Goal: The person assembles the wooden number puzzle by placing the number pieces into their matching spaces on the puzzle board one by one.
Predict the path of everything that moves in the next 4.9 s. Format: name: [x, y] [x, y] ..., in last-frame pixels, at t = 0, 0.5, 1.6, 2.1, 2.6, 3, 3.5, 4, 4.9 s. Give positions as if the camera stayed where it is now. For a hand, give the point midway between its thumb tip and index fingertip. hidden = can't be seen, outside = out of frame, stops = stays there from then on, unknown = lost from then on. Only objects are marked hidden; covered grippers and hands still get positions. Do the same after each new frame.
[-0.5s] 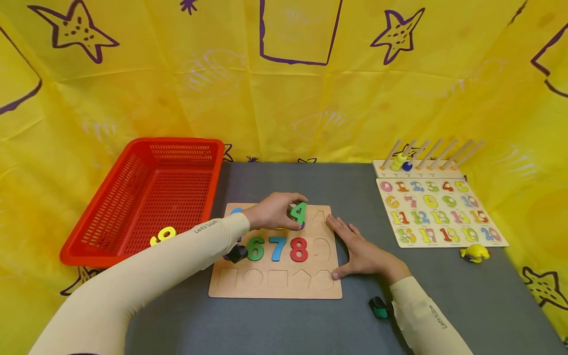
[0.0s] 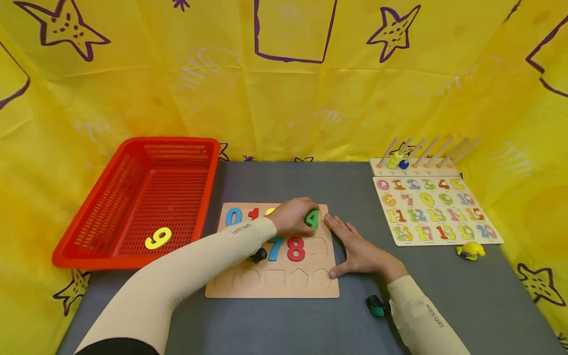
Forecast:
yellow number 9 piece: [158, 238] [158, 238] [158, 238] [158, 238] [161, 238] [182, 207] [184, 205] [184, 203] [197, 174]
left hand: [315, 221] [318, 220] [252, 176] [161, 228] [166, 237] [179, 208] [179, 210] [181, 208] [192, 176]

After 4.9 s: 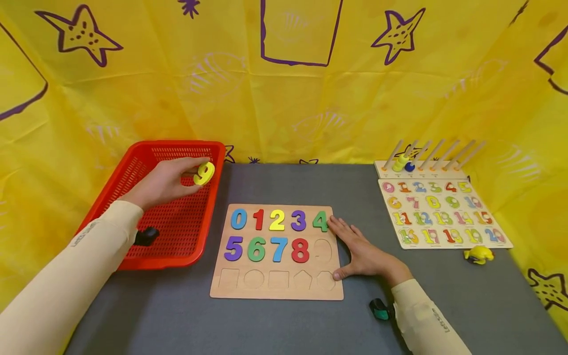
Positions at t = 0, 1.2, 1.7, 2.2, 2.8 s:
yellow number 9 piece: [204, 175] [322, 248] stops
left hand: [199, 177] [323, 249] [325, 251] [323, 252] [320, 252]

